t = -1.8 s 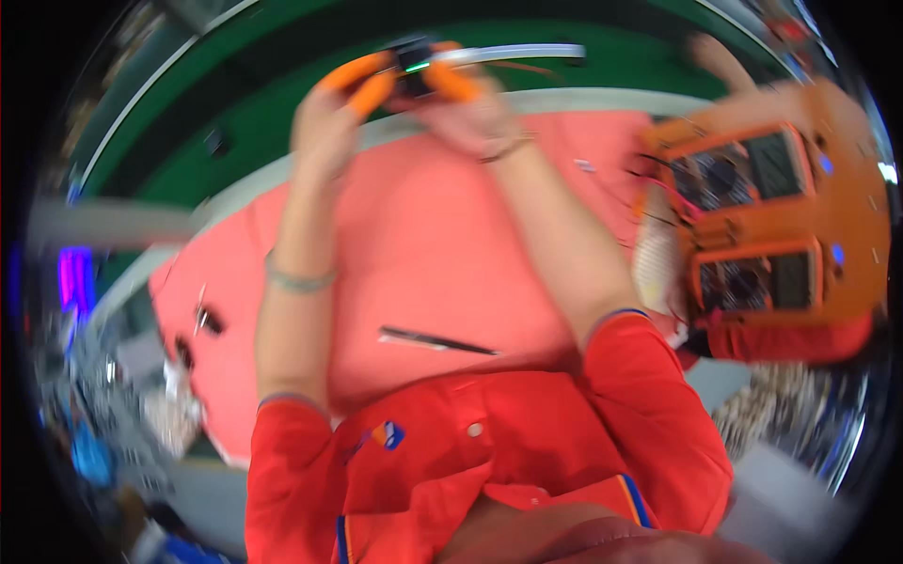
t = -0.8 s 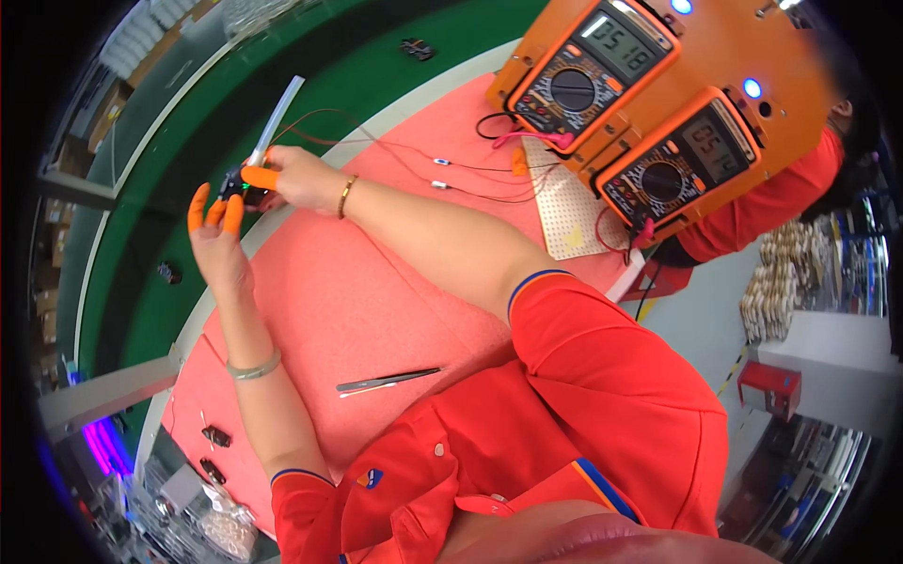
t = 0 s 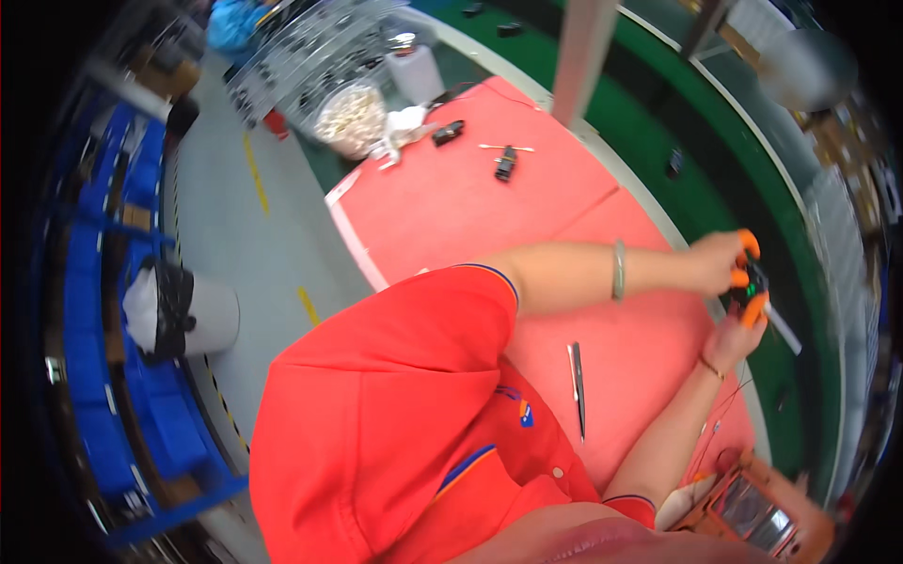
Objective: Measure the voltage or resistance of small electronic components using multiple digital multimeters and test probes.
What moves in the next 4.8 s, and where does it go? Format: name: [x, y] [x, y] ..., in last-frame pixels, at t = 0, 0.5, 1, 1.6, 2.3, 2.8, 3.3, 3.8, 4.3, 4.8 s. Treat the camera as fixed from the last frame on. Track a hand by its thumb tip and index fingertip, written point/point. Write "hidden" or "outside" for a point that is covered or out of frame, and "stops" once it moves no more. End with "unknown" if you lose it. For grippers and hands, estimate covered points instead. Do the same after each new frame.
small black electronic module: [746, 279] [610, 202] [298, 77] [305, 61] [317, 70] [334, 68] [334, 68] [334, 68] [334, 68] hidden
small black electronic module: [674, 161] [674, 161] [674, 161] [674, 161] [674, 161] [674, 161] [730, 245] [742, 269] [753, 291] [756, 294]
left hand: [741, 280]/[747, 253] [589, 219]/[609, 195] [289, 80]/[286, 77] [296, 65]/[296, 61] [304, 72]/[303, 62] [678, 172]/[686, 154] [730, 245]/[732, 235] [730, 268]/[738, 252] [801, 306]/[816, 310] [733, 370]/[698, 348]

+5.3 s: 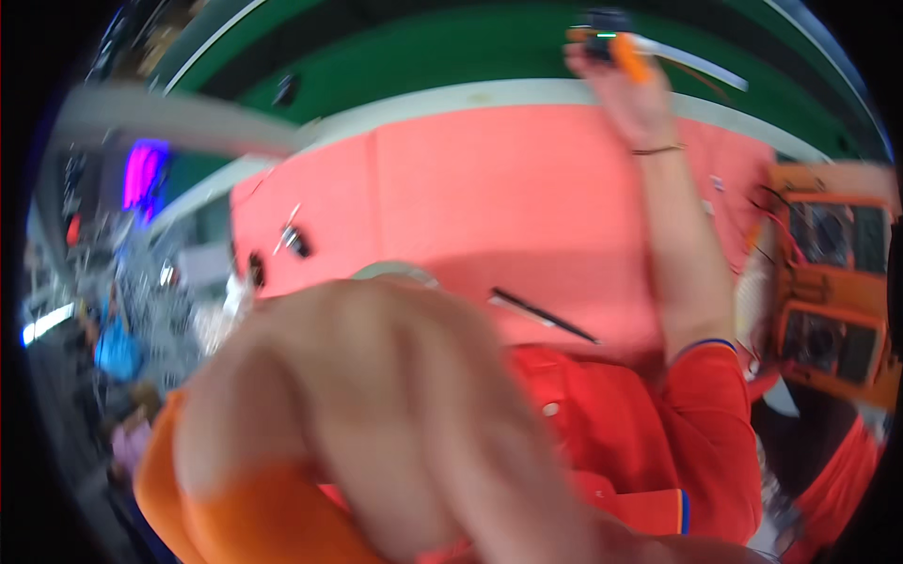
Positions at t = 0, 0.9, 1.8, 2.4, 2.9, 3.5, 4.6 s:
dark test fixture with white tube and wires: [618, 35] [556, 34] [620, 35] [616, 30] [584, 32] [606, 34] [587, 28]
small black electronic module: [598, 35] [542, 26] [550, 28] [715, 68] stops
small black electronic module: [286, 89] [286, 89] [286, 89] [418, 41] [566, 29] [583, 33] [577, 28]
left hand: [308, 318]/[325, 302] [515, 40]/[509, 25] [520, 22]/[550, 23] [372, 48]/[358, 31] [548, 42]/[537, 14] [590, 58]/[567, 12] [551, 41]/[546, 12]
right hand: [619, 36]/[580, 26] [555, 50]/[549, 39] [627, 42]/[617, 32] [623, 41]/[612, 33] [590, 43]/[584, 31] [627, 44]/[590, 34] [601, 39]/[586, 29]

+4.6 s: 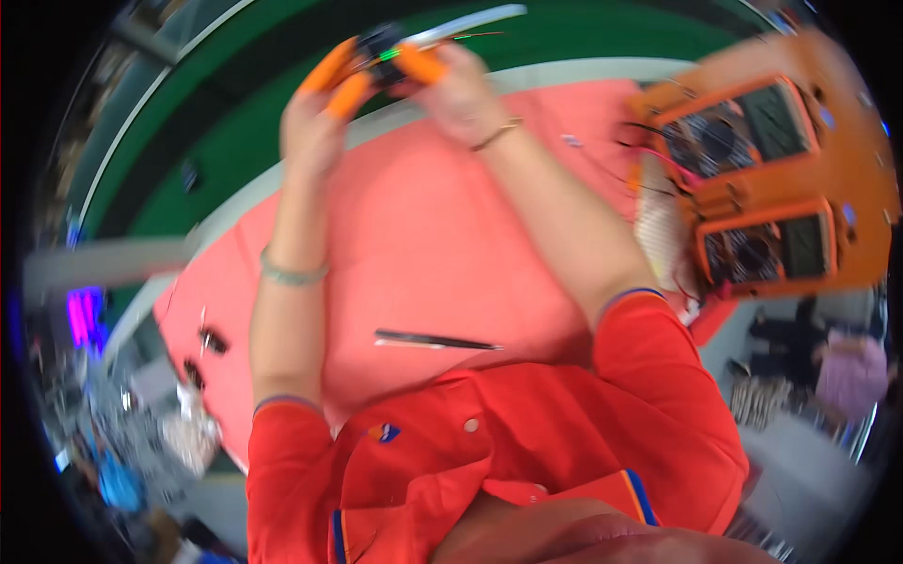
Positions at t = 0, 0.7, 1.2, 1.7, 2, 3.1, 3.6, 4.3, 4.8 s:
dark test fixture with white tube and wires: [395, 48] [428, 42] [403, 47] [402, 46] [385, 53] [435, 29] [427, 34] [364, 70] [364, 66]
small black electronic module: [375, 56] [359, 69] [408, 44] [403, 44] [354, 66] [296, 65] [313, 70] hidden hidden
small black electronic module: [189, 176] [189, 176] [271, 107] [298, 81] [361, 97] [394, 41] [390, 46] [358, 70] [360, 66]
left hand: [360, 78]/[355, 49] [277, 87]/[249, 66] [260, 124]/[250, 107] [297, 93]/[293, 74] [364, 90]/[365, 71] [328, 74]/[327, 50] [325, 74]/[334, 48] [351, 90]/[343, 73] [344, 88]/[337, 75]
right hand: [410, 53]/[397, 49] [442, 43]/[418, 44] [413, 48]/[400, 47] [411, 49]/[403, 46] [400, 61]/[393, 52] [440, 37]/[433, 27] [437, 42]/[431, 34] [376, 88]/[381, 71] [370, 90]/[374, 73]

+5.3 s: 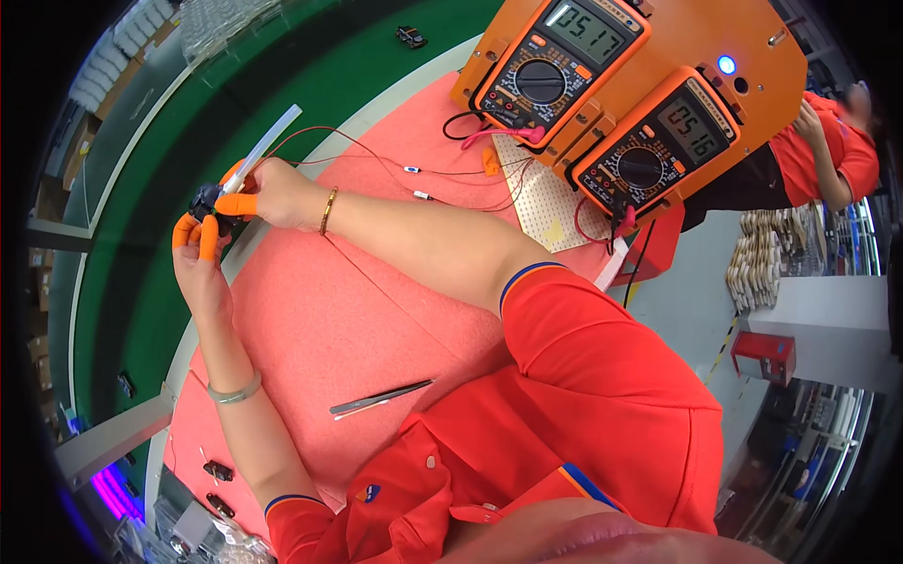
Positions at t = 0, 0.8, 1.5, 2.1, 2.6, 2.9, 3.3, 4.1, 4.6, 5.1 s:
dark test fixture with white tube and wires: [213, 199] [260, 146] [261, 150] [242, 167] [241, 184] [244, 168] [249, 162] [241, 179] [233, 186] [229, 189]
small black electronic module: [202, 209] [185, 205] [209, 181] [228, 163] stops
small black electronic module: [126, 384] [126, 384] [126, 384] [161, 274] [178, 269] [180, 255] [189, 240] [200, 244] [209, 210] [215, 200]
left hand: [210, 221]/[202, 210] [165, 232]/[178, 199] [161, 270]/[147, 284] [205, 221]/[201, 210] [223, 215]/[216, 192] [236, 212]/[220, 191] [249, 210]/[231, 194] [220, 212]/[211, 196] [198, 229]/[204, 224] [190, 232]/[196, 223]
right hand: [226, 212]/[224, 200] [268, 146]/[263, 143] [270, 150]/[262, 145] [249, 167]/[241, 162] [246, 184]/[236, 186] [248, 167]/[241, 164] [257, 155]/[246, 161] [246, 180]/[239, 170] [234, 192]/[234, 182] [233, 196]/[233, 181]

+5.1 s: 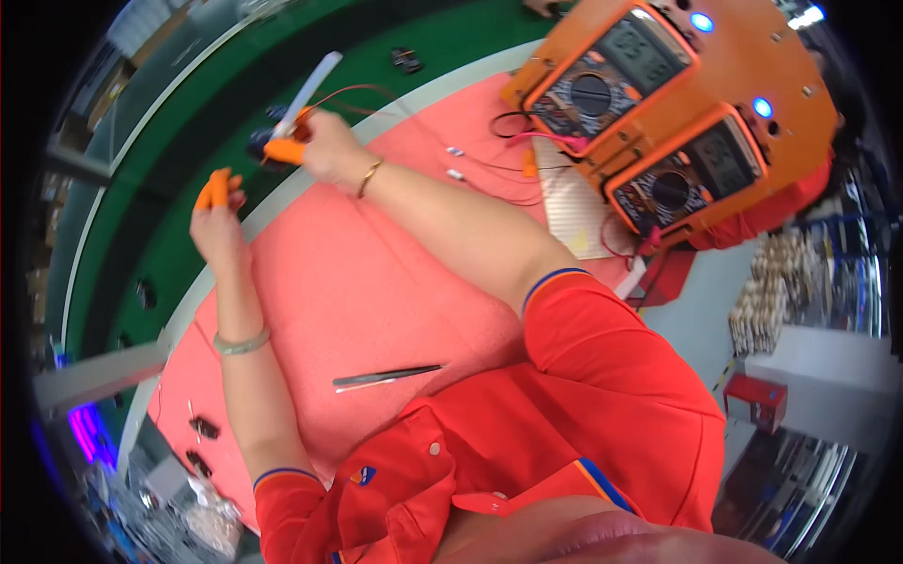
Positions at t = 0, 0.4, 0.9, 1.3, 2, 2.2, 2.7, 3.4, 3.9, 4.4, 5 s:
dark test fixture with white tube and wires: [272, 141] [292, 131] [297, 120] [291, 135] [298, 117] [313, 96] [307, 113] [298, 108] [298, 110] [306, 106] [278, 119]
small black electronic module: [261, 145] [276, 145] [281, 139] [277, 158] [215, 218] [188, 382] [230, 491] stops
small black electronic module: [145, 293] [145, 293] [145, 293] [145, 293] [145, 293] [145, 293] [145, 293] [257, 128] [287, 114] [296, 113] [267, 129]
small black electronic module: [126, 352] [126, 352] [126, 352] [126, 352] [126, 352] [126, 352] [126, 352] [126, 352] [126, 352] [149, 282] [229, 153]
left hand: [222, 177]/[229, 170] [240, 174]/[234, 162] [256, 165]/[241, 152] [281, 164]/[252, 142] [229, 219]/[202, 207] [193, 382]/[170, 370] [212, 483]/[198, 482] [249, 142]/[241, 129] [269, 134]/[257, 118] [160, 234]/[142, 237] [217, 170]/[221, 148]
right hand: [275, 149]/[277, 135] [301, 131]/[296, 119] [303, 124]/[298, 114] [297, 131]/[290, 124] [302, 112]/[289, 107] [321, 98]/[308, 94] [312, 109]/[302, 107] [308, 111]/[301, 105] [304, 118]/[298, 112] [305, 116]/[301, 106] [282, 131]/[283, 115]

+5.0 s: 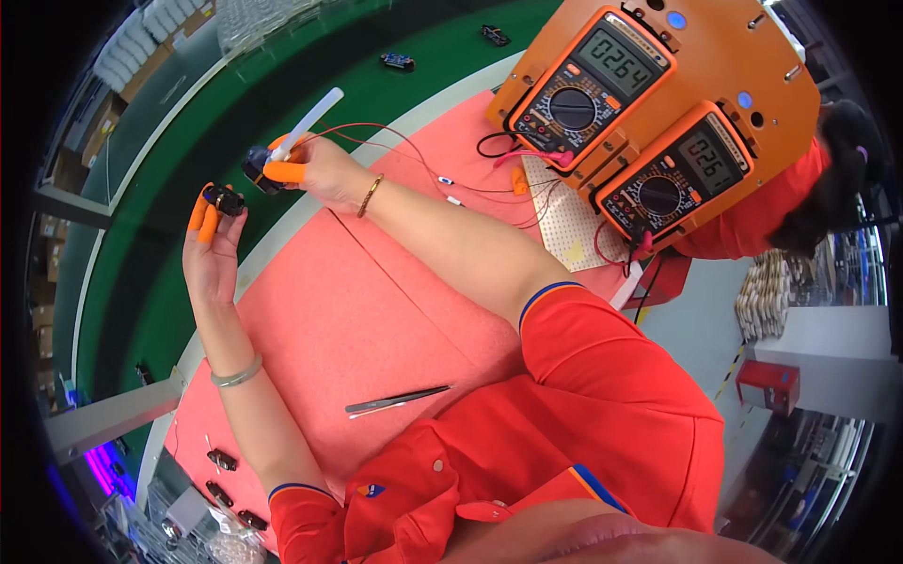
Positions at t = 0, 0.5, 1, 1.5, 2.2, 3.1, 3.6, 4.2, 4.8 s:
dark test fixture with white tube and wires: [267, 159] [269, 150] [273, 150] [265, 168] [284, 138] [303, 131] [299, 139] [274, 153] [274, 155]
small black electronic module: [257, 169] [261, 158] [264, 158] [256, 173] [245, 190] [242, 202] [259, 194] [259, 194] hidden
small black electronic module: [223, 200] [230, 191] [241, 192] [254, 187] [241, 179] [254, 178] [261, 171] [265, 160] [246, 195]
small black electronic module: [144, 372] [144, 372] [144, 372] [144, 372] [144, 372] [144, 372] [165, 270] [236, 197] [210, 224]
left hand: [213, 213]/[215, 190] [220, 206]/[226, 188] [236, 203]/[238, 187] [247, 200]/[251, 182] [238, 199]/[233, 183] [238, 212]/[217, 202] [179, 271]/[163, 255] [232, 208]/[230, 191] [237, 201]/[238, 185]
right hand: [272, 171]/[271, 155] [273, 159]/[274, 145] [277, 159]/[278, 145] [274, 170]/[273, 158] [289, 143]/[283, 134] [307, 135]/[300, 126] [301, 141]/[296, 131] [278, 159]/[280, 147] [281, 154]/[275, 148]

